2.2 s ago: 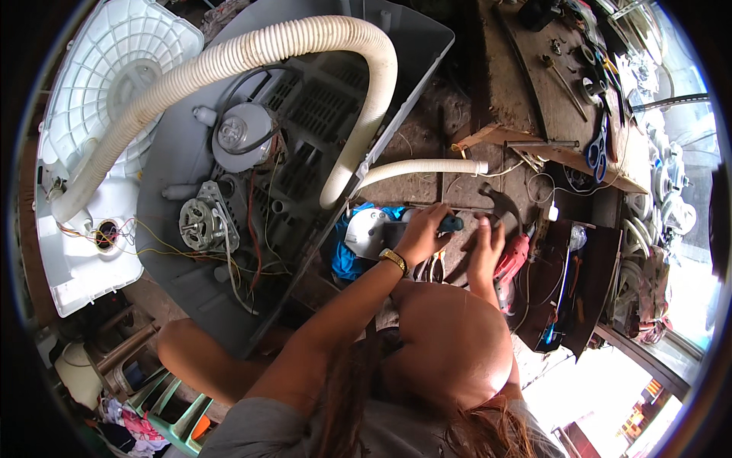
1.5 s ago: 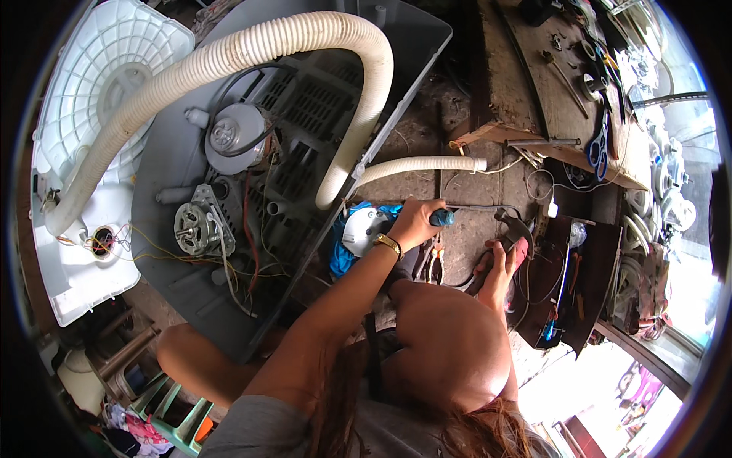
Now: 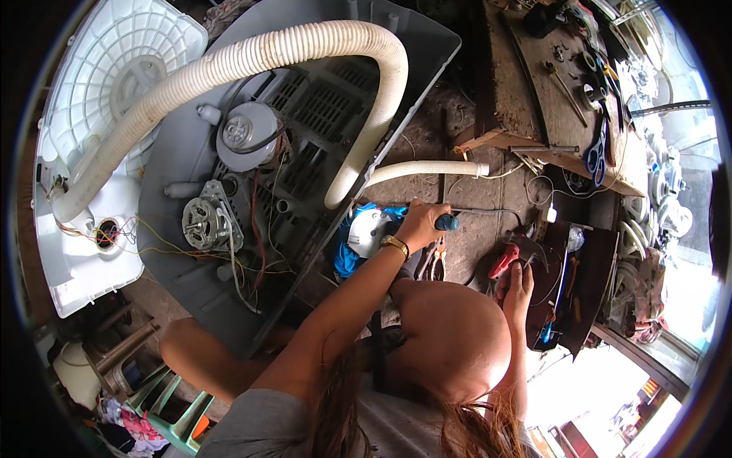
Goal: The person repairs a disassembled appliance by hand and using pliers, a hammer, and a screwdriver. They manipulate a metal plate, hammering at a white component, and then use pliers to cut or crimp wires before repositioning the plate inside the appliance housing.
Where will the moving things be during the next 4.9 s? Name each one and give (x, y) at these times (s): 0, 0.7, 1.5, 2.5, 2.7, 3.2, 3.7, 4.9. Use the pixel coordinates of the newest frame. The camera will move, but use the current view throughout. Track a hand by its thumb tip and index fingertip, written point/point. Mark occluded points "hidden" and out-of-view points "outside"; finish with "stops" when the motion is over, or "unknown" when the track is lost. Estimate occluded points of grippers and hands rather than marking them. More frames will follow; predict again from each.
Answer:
claw hammer: (524, 254) (500, 229) (500, 232) (510, 227) (500, 227) (473, 257) hidden hidden
blue-handled screwdriver: (444, 222) (442, 220) (443, 218) (437, 216) (467, 229) (459, 259) hidden hidden
rounded metal plate with holes: (368, 232) (368, 232) (368, 232) (368, 232) (368, 232) (372, 235) (381, 264) (237, 321)
left hand: (449, 224)/(443, 220) (448, 220)/(442, 219) (446, 220)/(441, 215) (440, 223)/(438, 216) (462, 245)/(467, 224) (370, 231)/(359, 218) (346, 254)/(350, 229) (197, 339)/(217, 317)
right hand: (518, 263)/(512, 267) (490, 244)/(486, 246) (490, 247)/(485, 249) (495, 244)/(494, 243) (475, 243)/(487, 229) (458, 271)/(471, 267) (564, 231)/(563, 217) (516, 286)/(522, 277)

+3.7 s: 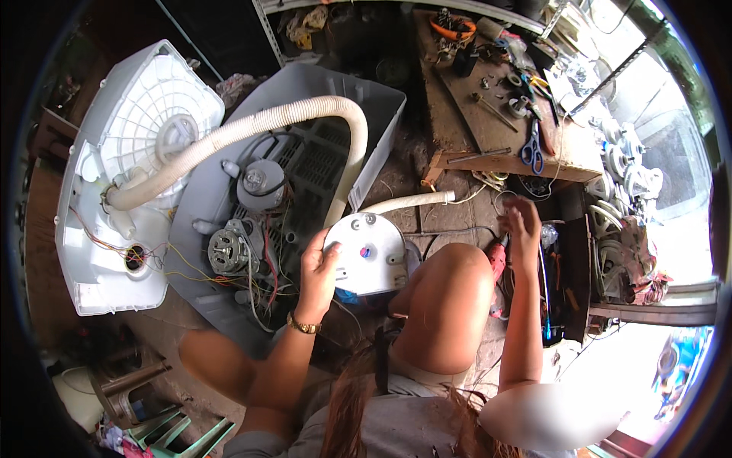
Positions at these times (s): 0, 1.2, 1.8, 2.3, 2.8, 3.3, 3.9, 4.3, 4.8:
rounded metal plate with holes: (366, 253) (264, 275) (305, 249) (278, 254) (246, 286) (261, 280) (250, 269) (244, 288) (261, 292)
orange-handled pliers: (427, 280) (427, 280) (427, 280) (487, 264) (378, 278) (367, 280) (400, 257) (380, 285) (362, 296)
left hand: (340, 245)/(342, 229) (230, 286)/(250, 264) (278, 249)/(307, 223) (280, 272)/(287, 223) (297, 332)/(255, 287) (311, 325)/(290, 288) (285, 317)/(291, 263) (267, 317)/(271, 262) (265, 317)/(287, 271)
right hand: (512, 212)/(510, 204) (471, 251)/(474, 244) (425, 284)/(429, 281) (471, 293)/(475, 260) (396, 310)/(378, 265) (388, 300)/(379, 281) (392, 309)/(396, 263) (387, 326)/(370, 293) (387, 311)/(378, 293)

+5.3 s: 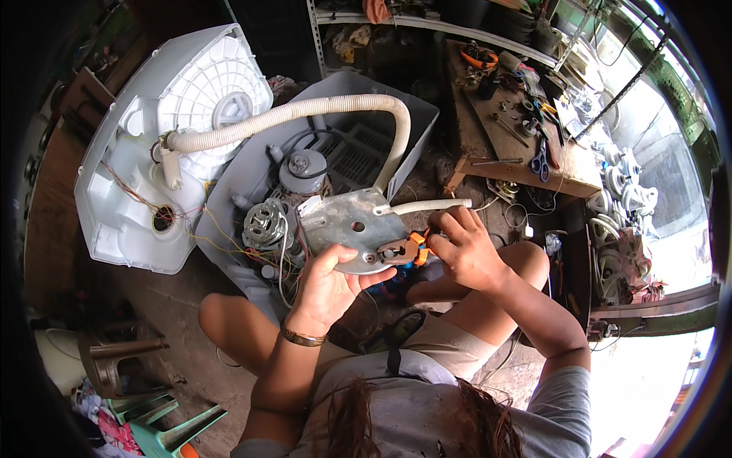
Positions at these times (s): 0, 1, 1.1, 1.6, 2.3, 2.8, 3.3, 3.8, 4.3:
rounded metal plate with holes: (352, 230) (320, 215) (326, 218) (303, 218) (304, 242) (386, 213) (423, 278) (417, 284) (413, 285)
orange-handled pliers: (415, 248) (439, 234) (429, 246) (406, 240) (378, 241) (406, 234) (468, 214) (473, 222) (480, 227)
left hand: (351, 249)/(370, 221) (310, 229)/(323, 202) (312, 231)/(330, 204) (329, 243)/(317, 216) (343, 265)/(329, 236) (404, 256)/(387, 223) (400, 302)/(410, 308) (393, 302)/(401, 311) (389, 302)/(396, 311)
right hand: (442, 252)/(435, 242) (440, 270)/(432, 236) (435, 283)/(422, 243) (412, 276)/(404, 245) (399, 267)/(386, 241) (390, 269)/(392, 248) (491, 241)/(457, 225) (472, 268)/(473, 255) (463, 285)/(476, 261)

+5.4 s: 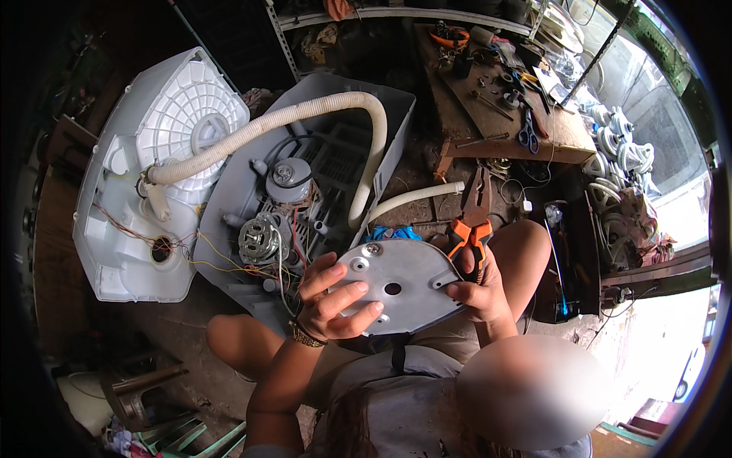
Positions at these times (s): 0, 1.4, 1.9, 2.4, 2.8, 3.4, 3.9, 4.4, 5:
rounded metal plate with holes: (397, 287) (344, 261) (334, 247) (344, 241) (365, 241) (413, 232) (408, 220) (398, 253) (389, 267)
orange-handled pliers: (472, 226) (573, 218) (472, 278) (481, 276) stops
left hand: (375, 302)/(381, 310) (330, 257)/(325, 240) (323, 248)/(330, 243) (340, 240)/(345, 239) (355, 238)/(353, 231) (399, 228)/(390, 213) (398, 235)/(407, 233) (382, 239)/(380, 233) (374, 256)/(377, 254)
right hand: (445, 294)/(470, 262) (558, 229)/(554, 229) (472, 288)/(477, 281) (567, 317)/(565, 314) (553, 311)/(552, 299) (557, 312)/(558, 291) (560, 308)/(559, 300) (567, 306)/(567, 304) (482, 232)/(481, 222)

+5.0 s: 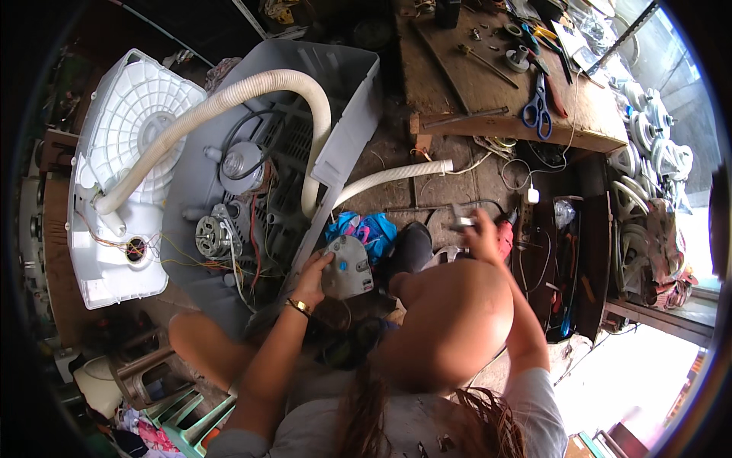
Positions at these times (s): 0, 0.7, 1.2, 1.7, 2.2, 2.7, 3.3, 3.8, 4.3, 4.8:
blue-handled screwdriver: (428, 327) (428, 327) (428, 327) (428, 327) (428, 327) (428, 327) (428, 327) (428, 327) (428, 327) (444, 230)
rounded metal plate with holes: (347, 268) (372, 252) (377, 242) (377, 240) (375, 241) (377, 238) (377, 229) (371, 228) stops
small metal socket: (463, 222) (408, 221) hidden hidden hidden hidden hidden hidden hidden hidden
left hand: (328, 256)/(334, 252) (366, 233)/(364, 230) (380, 224)/(380, 219) (377, 223)/(379, 219) (377, 223)/(378, 218) (378, 221)/(374, 215) (377, 222)/(372, 217) (368, 226)/(371, 208) (364, 238)/(370, 206) (406, 238)/(410, 206)
right hand: (467, 228)/(467, 216) (405, 225)/(406, 213) (409, 234)/(408, 226) (394, 237)/(398, 230) (394, 233)/(398, 228) (395, 229)/(398, 224) (414, 227)/(415, 222) (447, 303)/(448, 302) (433, 323)/(432, 312) (430, 256)/(442, 251)

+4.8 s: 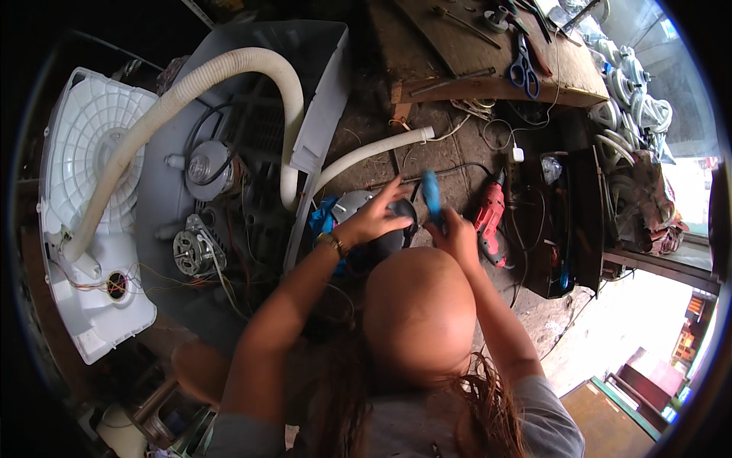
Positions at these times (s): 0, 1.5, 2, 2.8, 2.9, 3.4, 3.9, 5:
claw hammer: hidden (471, 190) (423, 153) (468, 125) (450, 130) (535, 111) (503, 121) (422, 161)
blue-handled screwdriver: (432, 199) (388, 189) (394, 179) (389, 171) (389, 170) (392, 169) (382, 166) (390, 178)
left hand: (402, 215)/(401, 180) (390, 196)/(392, 181) (396, 195)/(396, 172) (391, 184)/(389, 167) (392, 185)/(390, 167) (395, 185)/(393, 166) (387, 180)/(382, 165) (395, 192)/(391, 165)
right hand: (429, 230)/(440, 222) (468, 204)/(468, 188) (428, 168)/(427, 143) (461, 147)/(465, 135) (445, 154)/(451, 141) (525, 107)/(534, 101) (496, 131)/(502, 138) (428, 171)/(437, 155)

